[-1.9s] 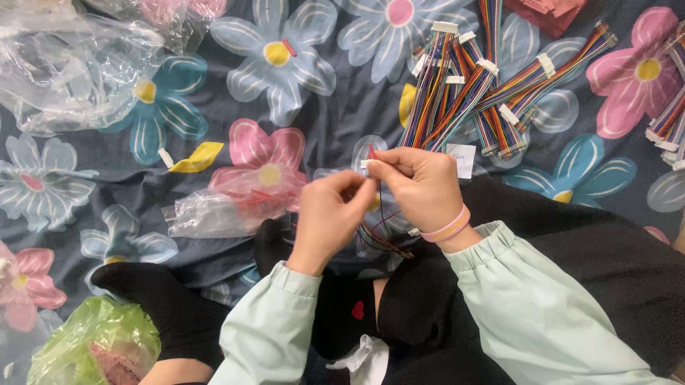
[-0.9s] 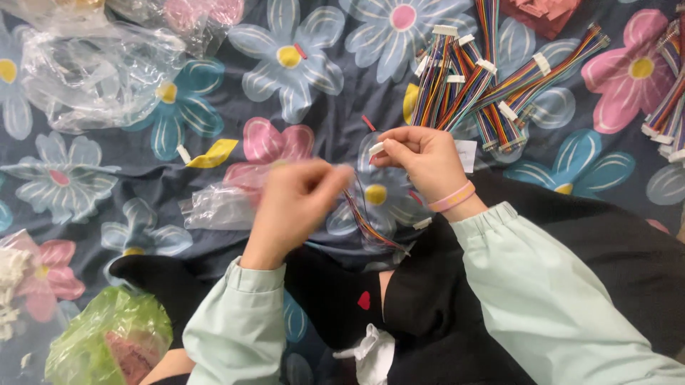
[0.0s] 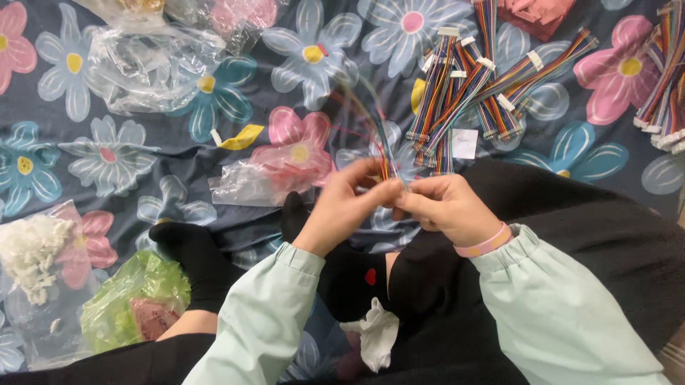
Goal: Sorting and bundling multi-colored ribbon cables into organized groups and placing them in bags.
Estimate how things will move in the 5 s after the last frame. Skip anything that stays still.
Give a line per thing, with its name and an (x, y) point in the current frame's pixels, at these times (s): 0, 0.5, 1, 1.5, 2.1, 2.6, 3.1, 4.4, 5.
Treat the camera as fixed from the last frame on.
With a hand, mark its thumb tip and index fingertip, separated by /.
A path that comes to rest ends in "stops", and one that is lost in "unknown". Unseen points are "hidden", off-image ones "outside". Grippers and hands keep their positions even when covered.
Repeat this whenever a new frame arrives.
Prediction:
multi-colored ribbon cable: (377, 144) (370, 154) (368, 158) (356, 192) (347, 188) (340, 169) (363, 153) stops
left hand: (399, 187)/(394, 172) (407, 169)/(428, 169) (406, 170)/(421, 166) (297, 127)/(319, 151) (283, 107)/(307, 154) (275, 94)/(319, 105) (401, 169)/(430, 160) (401, 173)/(406, 166) (399, 167)/(412, 175)
right hand: (399, 194)/(396, 207) (400, 199)/(398, 202) (400, 189)/(406, 200) (383, 218)/(393, 226) (371, 218)/(377, 232) (386, 200)/(386, 214) (394, 196)/(393, 204) (395, 195)/(407, 216) (398, 192)/(405, 211)

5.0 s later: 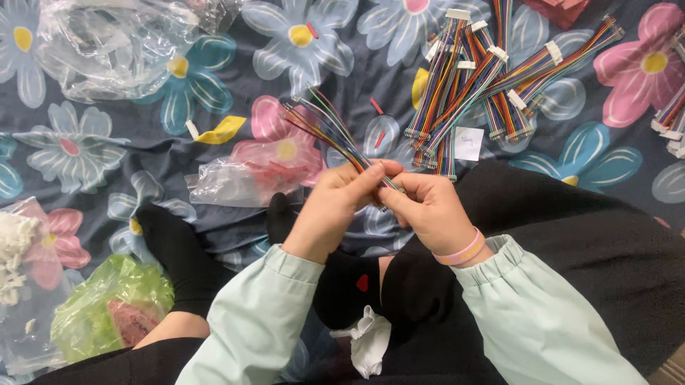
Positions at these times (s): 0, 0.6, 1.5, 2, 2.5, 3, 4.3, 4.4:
multi-colored ribbon cable: (345, 150) (340, 153) (345, 152) (356, 148) (351, 144) (348, 145) (375, 240) (375, 242)
left hand: (382, 164)/(396, 173) (361, 161)/(374, 170) (373, 161)/(376, 162) (389, 175)/(396, 181) (382, 166)/(381, 183) (370, 158)/(377, 158) (409, 208)/(405, 220) (411, 207)/(408, 218)
right hand: (381, 191)/(388, 212) (378, 192)/(388, 215) (376, 191)/(384, 213) (381, 184)/(386, 206) (376, 194)/(387, 217) (377, 195)/(386, 217) (414, 158)/(407, 183) (408, 165)/(406, 188)

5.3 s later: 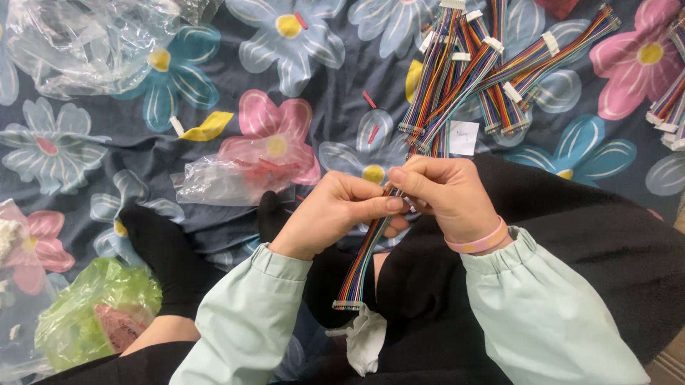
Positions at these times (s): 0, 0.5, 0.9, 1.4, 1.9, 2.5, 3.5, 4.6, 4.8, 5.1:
multi-colored ribbon cable: (364, 248) (362, 249) (360, 243) (361, 245) (365, 244) (363, 229) (358, 228) stops
small white connector housing: hidden hidden (410, 206) hidden hidden hidden (405, 190) hidden hidden hidden
left hand: (398, 207)/(402, 209) (395, 209)/(402, 208) (394, 201)/(399, 202) (395, 203)/(399, 210) (401, 204)/(398, 220) (404, 183)/(409, 187) (398, 189)/(402, 192) stops
right hand: (393, 173)/(398, 190) (392, 175)/(403, 194) (400, 170)/(402, 186) (395, 169)/(398, 189) (378, 171)/(383, 186) (402, 151)/(401, 164) (403, 153)/(394, 175) (397, 161)/(391, 179) (403, 158)/(392, 171) (403, 152)/(394, 175)

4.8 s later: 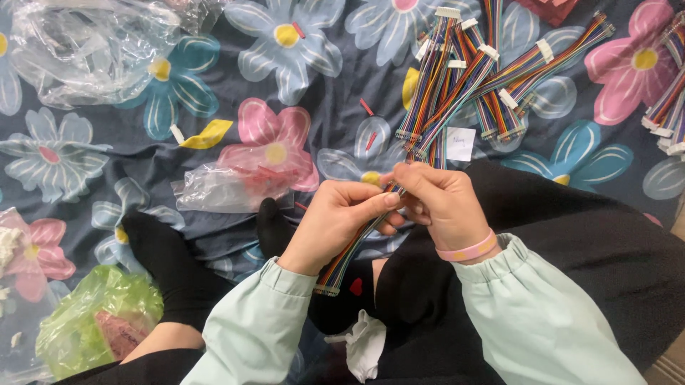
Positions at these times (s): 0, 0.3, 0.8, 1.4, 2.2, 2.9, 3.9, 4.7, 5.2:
multi-colored ribbon cable: (356, 238) (355, 239) (339, 227) (329, 219) (346, 227) (341, 219) (333, 223) stops
small white connector housing: hidden hidden (398, 182) hidden hidden (391, 185) (405, 196) (401, 195) (399, 191)
left hand: (398, 199)/(401, 203) (397, 197)/(402, 202) (382, 193)/(387, 193) (374, 180)/(379, 179) (390, 188)/(397, 193) (385, 201)/(393, 203) (382, 212)/(388, 219) (386, 210)/(387, 219) (384, 202)/(383, 209)
right hand: (401, 169)/(390, 182) (401, 163)/(392, 186) (401, 187)/(388, 153) (406, 177)/(399, 188) (393, 171)/(391, 159) (406, 190)/(393, 172) (411, 190)/(400, 187) (410, 189)/(395, 183) (410, 190)/(394, 179)

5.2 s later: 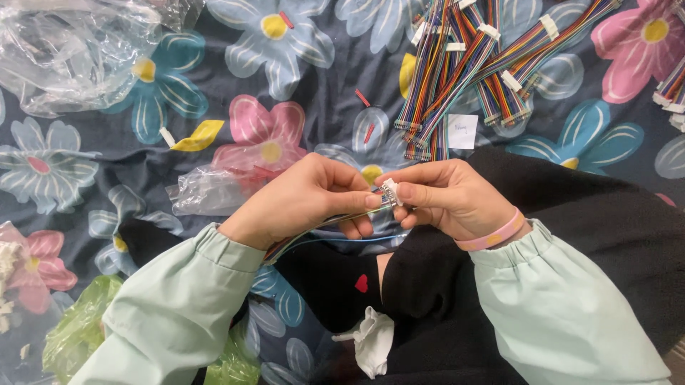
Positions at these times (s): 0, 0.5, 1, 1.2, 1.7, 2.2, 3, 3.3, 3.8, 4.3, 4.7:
multi-colored ribbon cable: (321, 226) (321, 235) (324, 231) (328, 226) (321, 235) (315, 236) (321, 236) (318, 236) (321, 234) (323, 235) (348, 218)
left hand: (374, 205)/(375, 211) (376, 205)/(377, 220) (372, 207)/(377, 217) (371, 206)/(374, 215) (370, 208)/(378, 219) (368, 211)/(376, 223) (363, 211)/(369, 226) (363, 212)/(372, 227) (365, 211)/(371, 226) (365, 206)/(369, 225) (362, 205)/(365, 221)
right hand: (402, 189)/(387, 179) (402, 193)/(385, 177) (404, 188)/(386, 177) (404, 187)/(386, 177) (398, 196)/(387, 187) (401, 200)/(388, 191) (393, 197)/(381, 188) (394, 200)/(381, 192) (397, 198)/(383, 191) (386, 198)/(379, 187) (391, 193)/(384, 184)

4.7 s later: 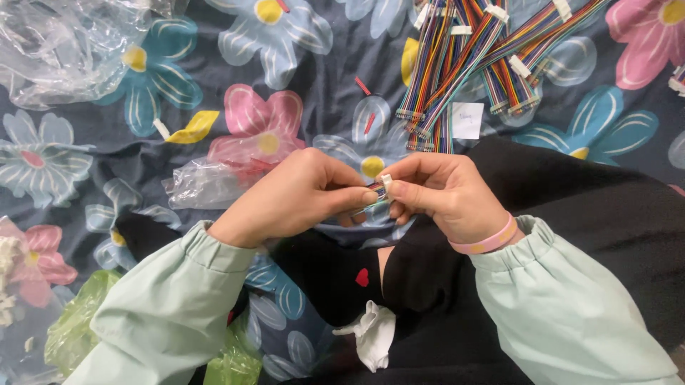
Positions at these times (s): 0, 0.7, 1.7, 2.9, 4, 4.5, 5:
multi-colored ribbon cable: (348, 212) (348, 216) (321, 182) (345, 188) (335, 198) (342, 186) (343, 191)
small white connector housing: (386, 185) (378, 192) (396, 162) (399, 163) (396, 165) (397, 159) (391, 170)
left hand: (362, 199)/(365, 215) (365, 209)/(366, 224) (378, 180)/(372, 165) (365, 175)/(366, 172) (361, 175)/(367, 178) (398, 205)/(376, 169) (348, 135)/(351, 142)
right hand: (391, 187)/(385, 178) (382, 198)/(375, 187) (404, 165)/(392, 156) (411, 164)/(395, 154) (408, 163)/(390, 155) (409, 162)/(394, 154) (400, 164)/(384, 152)

